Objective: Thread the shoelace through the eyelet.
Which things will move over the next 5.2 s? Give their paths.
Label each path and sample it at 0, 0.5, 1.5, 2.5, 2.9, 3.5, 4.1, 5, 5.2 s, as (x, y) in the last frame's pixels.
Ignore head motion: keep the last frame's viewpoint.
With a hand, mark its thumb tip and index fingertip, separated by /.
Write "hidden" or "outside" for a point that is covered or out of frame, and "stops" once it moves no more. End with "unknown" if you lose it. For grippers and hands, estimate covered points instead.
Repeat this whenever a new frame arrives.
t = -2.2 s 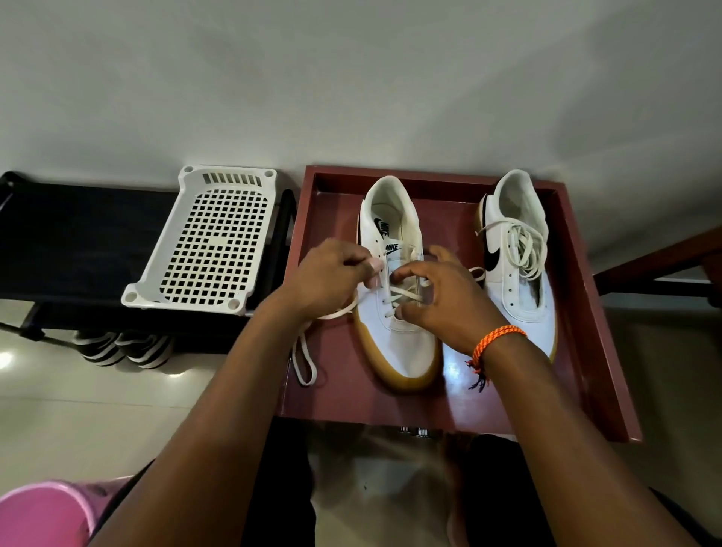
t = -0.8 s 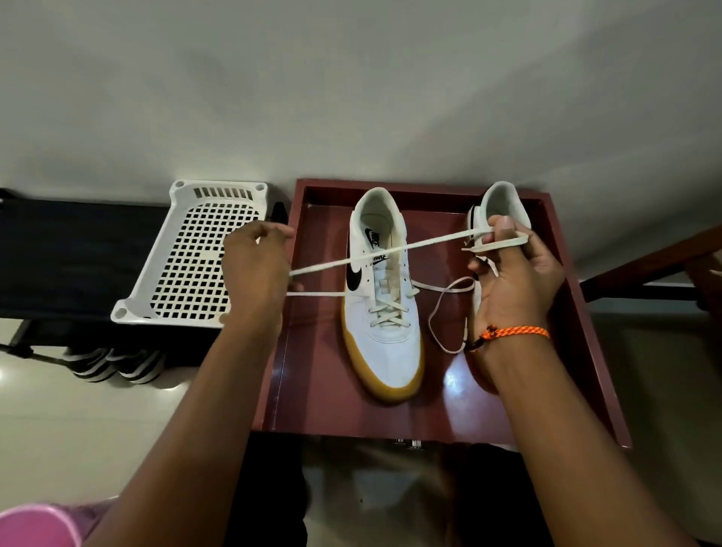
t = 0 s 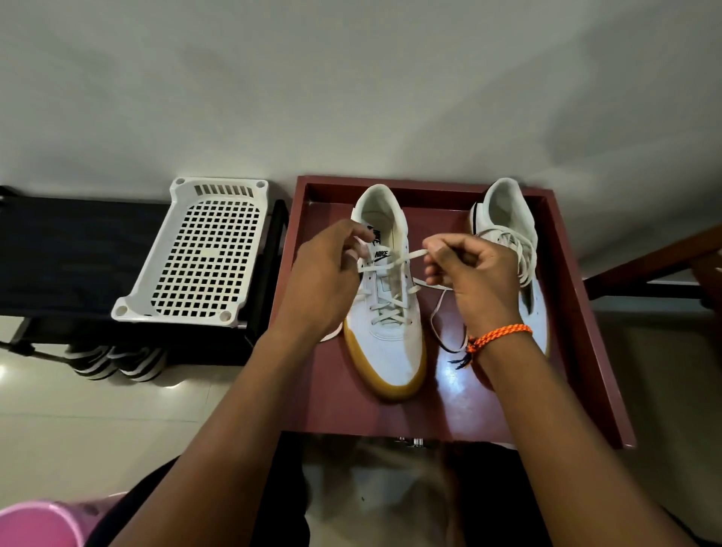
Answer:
white shoelace: (389, 265) (396, 258) (394, 285) (399, 280) (413, 277) (403, 282) (417, 275) (415, 277) (404, 281)
left hand: (345, 256)/(371, 239) (396, 248)/(400, 255) (392, 268)/(392, 274) (413, 281)/(404, 285) (407, 281)/(406, 285) (413, 290)/(403, 282) (410, 290)/(402, 285) (418, 288)/(401, 277) (420, 291)/(401, 275)
right hand: (435, 245)/(430, 244) (418, 250)/(411, 244) (416, 281)/(407, 259) (422, 276)/(417, 278) (440, 237)/(431, 240) (421, 283)/(418, 290) (460, 238)/(453, 221) (432, 252)/(430, 266) (423, 277)/(420, 290)

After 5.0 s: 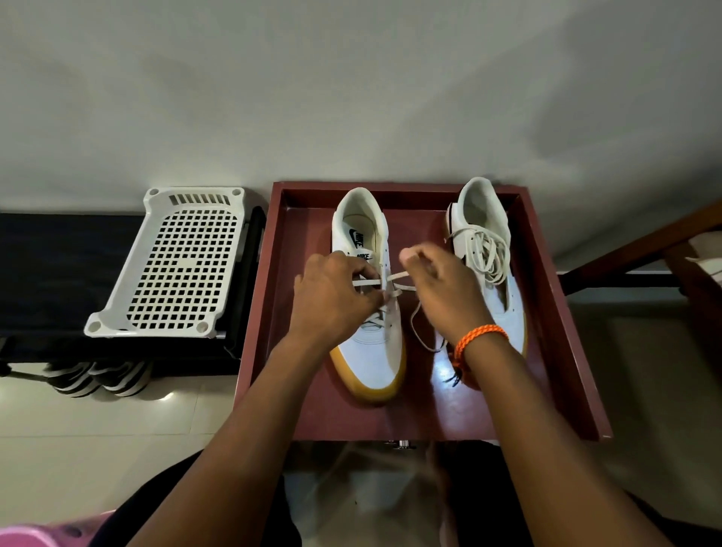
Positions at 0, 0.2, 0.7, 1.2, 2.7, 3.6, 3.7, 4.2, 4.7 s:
white shoelace: (390, 280) (380, 284) (407, 271) (408, 259) (356, 261) (372, 302) (374, 304) (366, 281) (362, 290)
left hand: (394, 290)/(377, 280) (396, 293)/(378, 277) (390, 294)/(379, 277) (405, 294)/(396, 292) (343, 220)/(367, 233) (354, 279)/(367, 302) (354, 285)/(369, 303) (319, 254)/(338, 261) (328, 275)/(338, 288)
right hand: (406, 254)/(405, 268) (399, 278)/(397, 292) (451, 235)/(451, 262) (435, 223)/(427, 239) (375, 258)/(368, 277) (354, 261)/(348, 259) (357, 263)/(351, 258) (376, 258)/(372, 249) (373, 281)/(371, 285)

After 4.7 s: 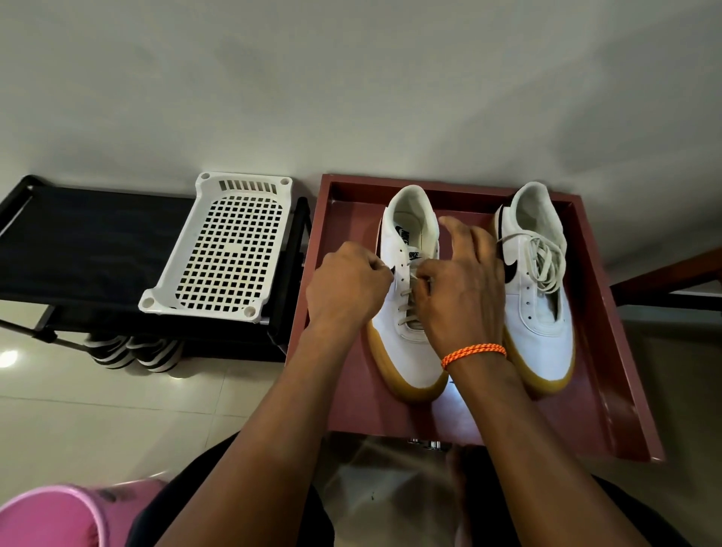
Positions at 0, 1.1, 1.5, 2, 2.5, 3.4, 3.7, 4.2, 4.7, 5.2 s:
white shoelace: (411, 288) (412, 282) (413, 279) (411, 283) (411, 279) (410, 281) (404, 270) (400, 269) (460, 223) (429, 253)
left hand: (379, 270)/(387, 284) (396, 268)/(394, 279) (386, 239)/(394, 247) (401, 278)/(386, 291) (398, 232)/(402, 248) (395, 241)/(397, 263) (375, 207)/(381, 226) (397, 222)/(416, 245) (360, 199)/(379, 206) (390, 223)/(410, 222)
right hand: (424, 280)/(421, 284) (418, 281)/(409, 279) (422, 286)/(416, 280) (419, 289)/(415, 283) (425, 291)/(417, 279) (420, 299)/(418, 281) (420, 299)/(418, 283) (415, 257)/(412, 253) (508, 219)/(501, 219) (435, 247)/(428, 244)

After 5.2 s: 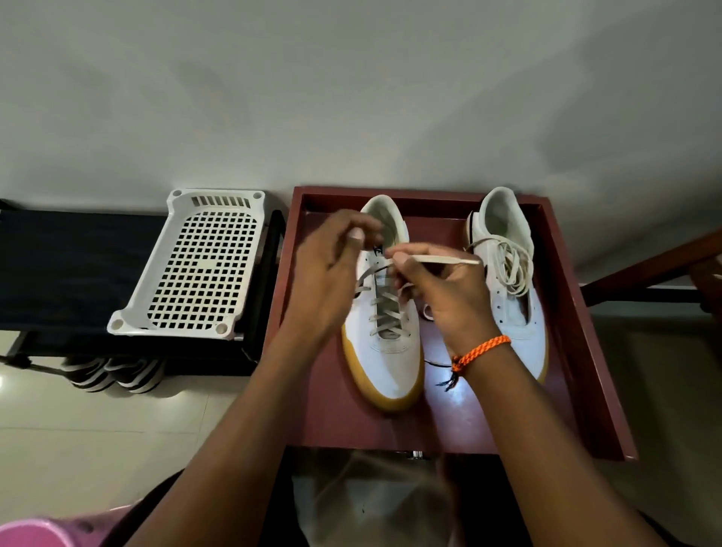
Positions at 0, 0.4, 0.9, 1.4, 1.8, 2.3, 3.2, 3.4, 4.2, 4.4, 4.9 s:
white shoelace: (395, 263) (399, 265) (392, 294) (391, 299) (391, 301) (395, 295) (409, 288) (399, 290) (392, 295) (407, 295) (423, 274)
left hand: (353, 235)/(374, 233) (395, 255)/(399, 254) (384, 258)/(374, 258) (393, 269)/(394, 272) (394, 273)/(398, 280) (393, 276)/(397, 278) (412, 294)/(392, 286) (409, 295)/(391, 290) (407, 300)/(389, 288) (407, 302)/(388, 290) (408, 303)/(387, 277)
right hand: (400, 257)/(393, 254) (415, 260)/(413, 256) (423, 274)/(414, 269) (409, 289)/(401, 268) (410, 295)/(401, 276) (410, 286)/(408, 273) (454, 244)/(447, 250) (424, 280)/(419, 290) (411, 285)/(415, 292) (414, 270)/(412, 282) (462, 234)/(477, 251)

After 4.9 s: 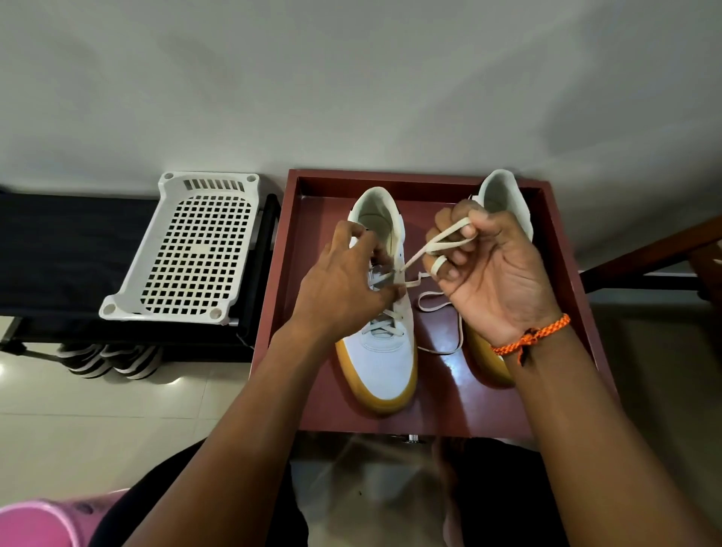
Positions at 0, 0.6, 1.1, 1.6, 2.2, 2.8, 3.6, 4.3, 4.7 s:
white shoelace: (420, 256) (414, 273) (379, 257) (372, 264) (400, 292) (407, 279) (376, 284) stops
left hand: (405, 287)/(383, 260) (408, 271)/(403, 267) (347, 206)/(351, 208) (369, 226)/(377, 228) (393, 267)/(397, 282) (408, 276)/(409, 286) (343, 255)/(352, 271) (352, 252)/(358, 273) (352, 254)/(359, 271)
right hand: (460, 214)/(474, 231) (433, 247)/(423, 247) (406, 315)/(402, 336) (383, 273)/(377, 293) (396, 235)/(386, 241) (417, 227)/(405, 231) (387, 266)/(386, 273) (380, 282)/(370, 285) (382, 281)/(370, 279)

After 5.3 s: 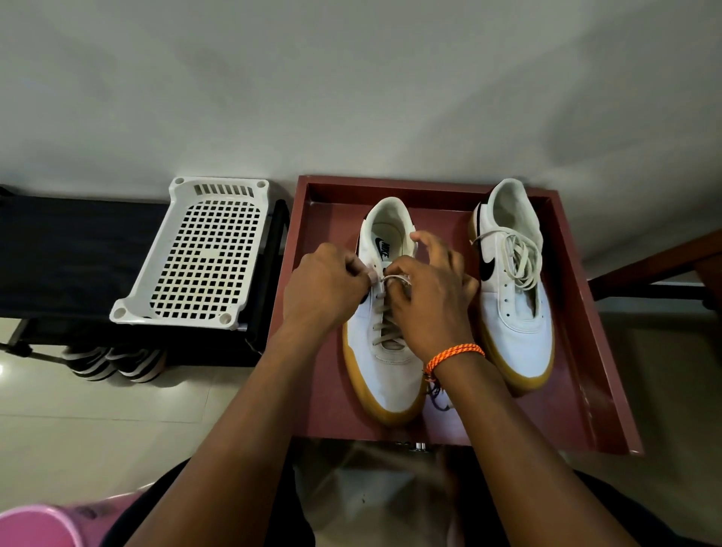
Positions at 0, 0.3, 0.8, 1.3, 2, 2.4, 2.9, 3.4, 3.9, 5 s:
white shoelace: (389, 280) (388, 278) (392, 278) (390, 281) (387, 278) (384, 278) (375, 266) (413, 234) (387, 244) (404, 256)
left hand: (373, 268)/(369, 287) (362, 274)/(369, 289) (322, 211)/(337, 213) (371, 259)/(367, 276) (384, 268)/(362, 284) (370, 240)/(363, 255) (356, 211)/(351, 225) (385, 215)/(406, 244) (273, 193)/(305, 210) (394, 245)/(396, 246)
right hand: (393, 285)/(386, 279) (397, 284)/(394, 276) (400, 284)/(392, 277) (400, 285)/(393, 275) (397, 286)/(392, 274) (398, 292)/(392, 273) (388, 287)/(385, 265) (449, 229)/(441, 228) (474, 234)/(474, 234) (427, 253)/(422, 249)

